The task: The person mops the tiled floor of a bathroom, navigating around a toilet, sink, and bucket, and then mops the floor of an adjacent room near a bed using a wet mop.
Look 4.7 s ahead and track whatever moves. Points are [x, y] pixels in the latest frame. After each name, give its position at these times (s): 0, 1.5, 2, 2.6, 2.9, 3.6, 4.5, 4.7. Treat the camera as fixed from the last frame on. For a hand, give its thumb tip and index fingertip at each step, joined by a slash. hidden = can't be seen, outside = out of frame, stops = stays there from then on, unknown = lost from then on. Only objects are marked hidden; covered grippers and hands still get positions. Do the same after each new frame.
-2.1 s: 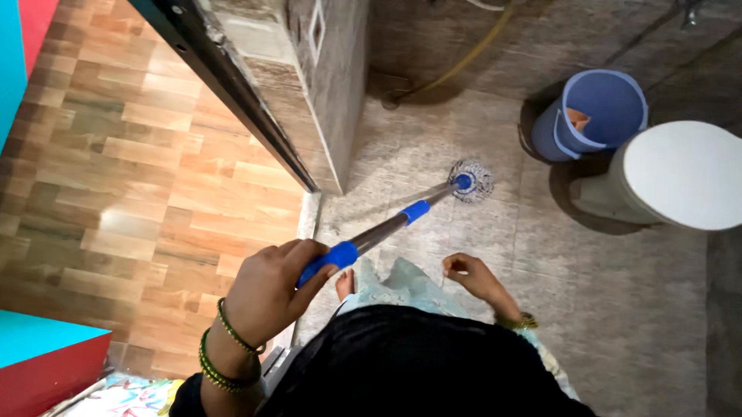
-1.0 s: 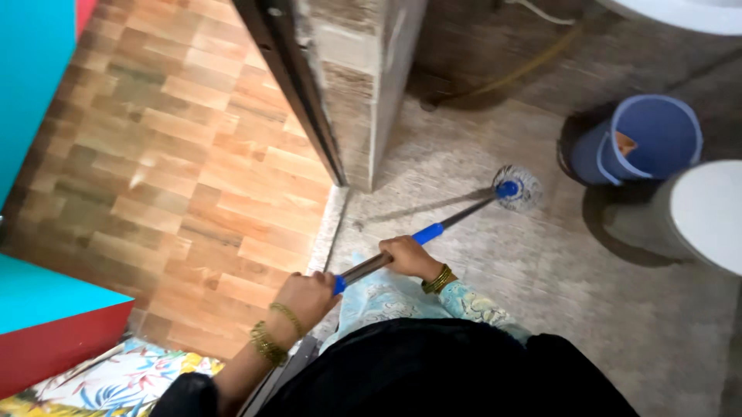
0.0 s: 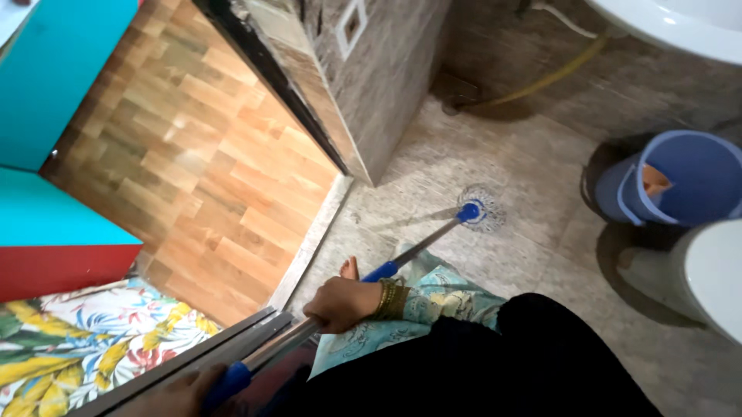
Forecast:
mop with metal and blue handle: [381, 272] [381, 257] [382, 240] [417, 199] [330, 214] [312, 200] [377, 209] [349, 221]
left hand: [239, 403]/[233, 354] [279, 342]/[272, 323] [276, 307]/[271, 291] [334, 259]/[335, 242] [214, 254]/[218, 238] [202, 231]/[208, 216] [210, 222]/[240, 194] [175, 226]/[203, 197]
right hand: [321, 327]/[327, 321] [341, 294]/[347, 284] [339, 268]/[345, 261] [387, 219]/[388, 217] [295, 234]/[304, 227] [283, 221]/[288, 215] [310, 224]/[323, 217] [267, 231]/[281, 221]

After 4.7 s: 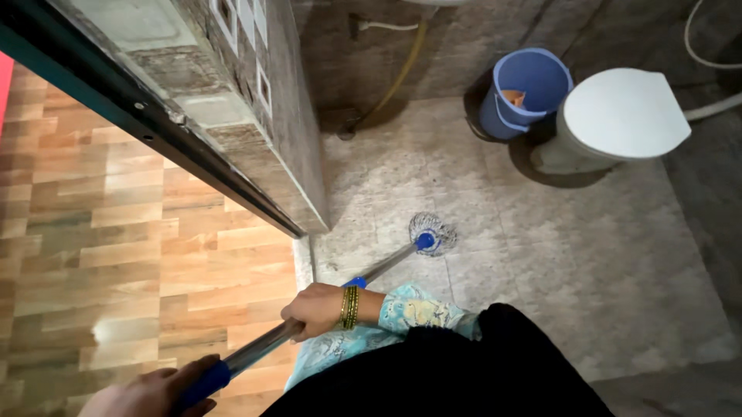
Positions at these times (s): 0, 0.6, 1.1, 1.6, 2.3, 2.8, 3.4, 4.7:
mop with metal and blue handle: [356, 284] [420, 225] [390, 248] [368, 245] [519, 230] [621, 259] [652, 241] [567, 210]
left hand: [212, 406]/[216, 360] [344, 293]/[350, 267] [259, 313]/[275, 280] [252, 307]/[240, 287] [435, 258]/[430, 243] [535, 240]/[535, 225] [562, 187]/[565, 177] [461, 212]/[467, 201]
right hand: [295, 344]/[299, 327] [387, 255]/[387, 246] [336, 287]/[338, 273] [310, 278]/[312, 277] [465, 246]/[470, 234] [555, 252]/[562, 247] [589, 210]/[599, 212] [512, 215]/[514, 211]

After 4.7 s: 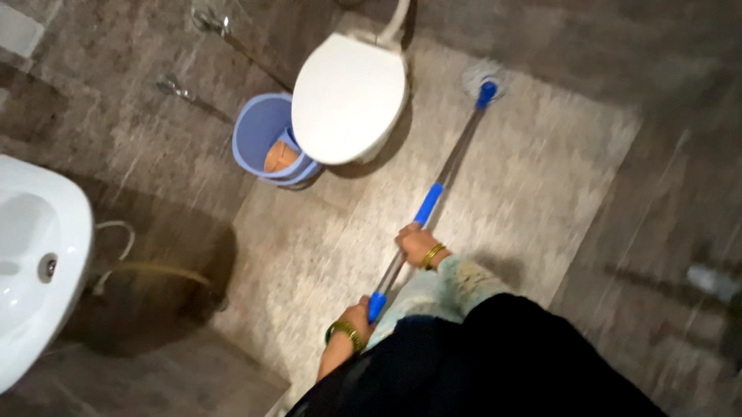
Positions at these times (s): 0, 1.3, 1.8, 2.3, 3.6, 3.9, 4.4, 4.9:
mop with metal and blue handle: [428, 205] [358, 272] [417, 261] [458, 264] [455, 281] [490, 273] [392, 313] [347, 354]
left hand: [375, 321]/[369, 303] outside outside/[367, 407] [388, 377]/[378, 372] outside/[385, 414] [417, 372]/[401, 363] outside outside
right hand: [407, 252]/[404, 248] [354, 320]/[351, 312] [412, 300]/[408, 297] [440, 288]/[437, 283] [443, 309]/[441, 306] [469, 291]/[466, 286] [397, 358]/[390, 350] [370, 395]/[365, 391]

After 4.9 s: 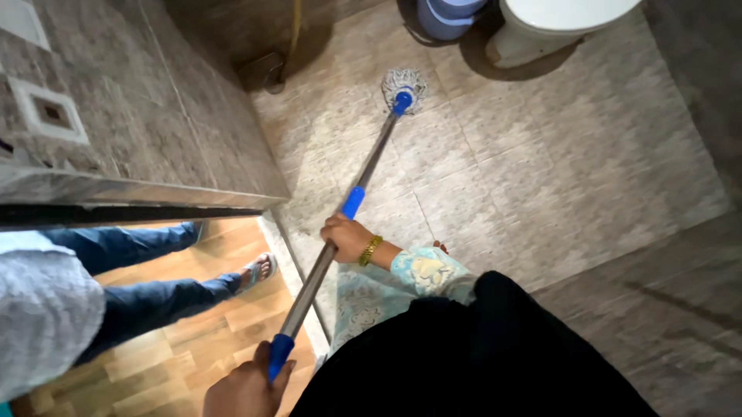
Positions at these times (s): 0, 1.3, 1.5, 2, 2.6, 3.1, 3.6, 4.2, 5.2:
mop with metal and blue handle: [352, 203] [326, 214] [369, 210] [410, 228] [337, 217] [372, 202] [444, 220] [325, 243] [450, 187]
left hand: [290, 365]/[270, 348] [358, 385]/[336, 382] [358, 378]/[337, 360] [331, 349]/[319, 339] [338, 366]/[314, 361] [346, 347]/[331, 334] [348, 292]/[336, 280] outside/[267, 411] [370, 285]/[362, 269]
right hand: [334, 250]/[333, 244] [338, 261]/[335, 257] [370, 259]/[367, 255] [387, 260]/[379, 247] [343, 263]/[339, 259] [370, 246]/[367, 242] [420, 241]/[418, 238] [326, 292]/[320, 289] [429, 218]/[427, 215]

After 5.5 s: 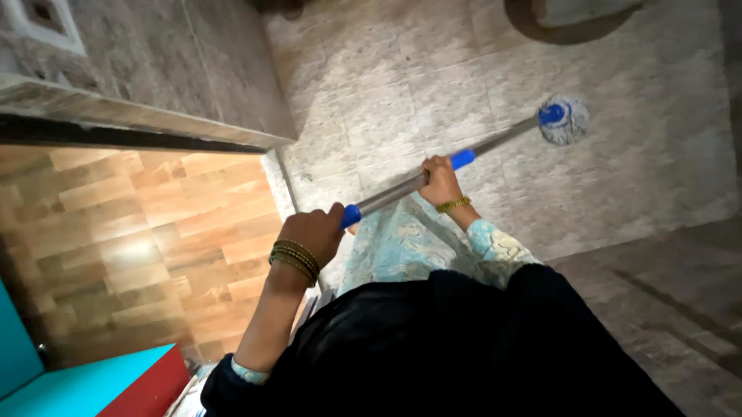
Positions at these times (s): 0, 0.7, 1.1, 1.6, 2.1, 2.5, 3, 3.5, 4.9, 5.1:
mop with metal and blue handle: [461, 159] [293, 171] [321, 128] [405, 3] [346, 124] [322, 155] [292, 143] [278, 218] [363, 132] [380, 94]
left hand: [340, 228]/[335, 215] [278, 359]/[248, 340] [305, 306]/[276, 285] [370, 137]/[345, 128] [340, 290]/[317, 278] [373, 310]/[347, 313] [315, 277]/[294, 278] [257, 407]/[225, 377] [336, 283]/[315, 260] [360, 226]/[342, 205]
right hand: [427, 182]/[426, 177] [291, 228]/[286, 221] [320, 186]/[315, 181] [388, 72]/[387, 65] [347, 183]/[345, 178] [343, 205]/[338, 203] [306, 189]/[302, 187] [286, 258]/[283, 253] [361, 189]/[363, 180] [377, 141]/[376, 138]

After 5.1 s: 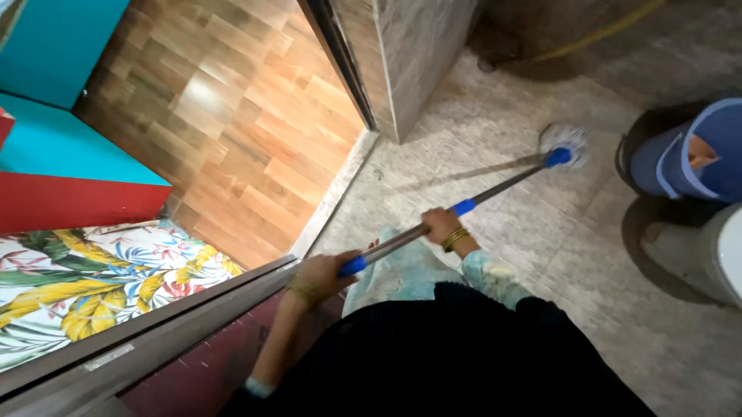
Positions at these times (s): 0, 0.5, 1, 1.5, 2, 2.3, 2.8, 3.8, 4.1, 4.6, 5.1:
mop with metal and blue handle: [461, 207] [471, 205] [467, 215] [448, 209] [371, 216] [407, 216] [344, 216] [446, 213] [371, 218] [466, 214] [491, 248]
left hand: [355, 281]/[359, 253] [333, 272]/[349, 243] [341, 274]/[352, 244] [315, 253]/[332, 229] [219, 256]/[241, 228] [287, 248]/[303, 230] [154, 242]/[191, 217] [318, 207]/[340, 191] [183, 220]/[211, 198] [345, 185]/[363, 172] [382, 217]/[402, 208]
right hand: [425, 230]/[427, 227] [420, 235]/[428, 227] [418, 239]/[422, 236] [406, 231]/[409, 226] [332, 240]/[336, 234] [379, 229]/[381, 222] [295, 232]/[302, 231] [403, 217]/[410, 213] [309, 226]/[319, 220] [420, 211]/[425, 208] [445, 245]/[449, 243]

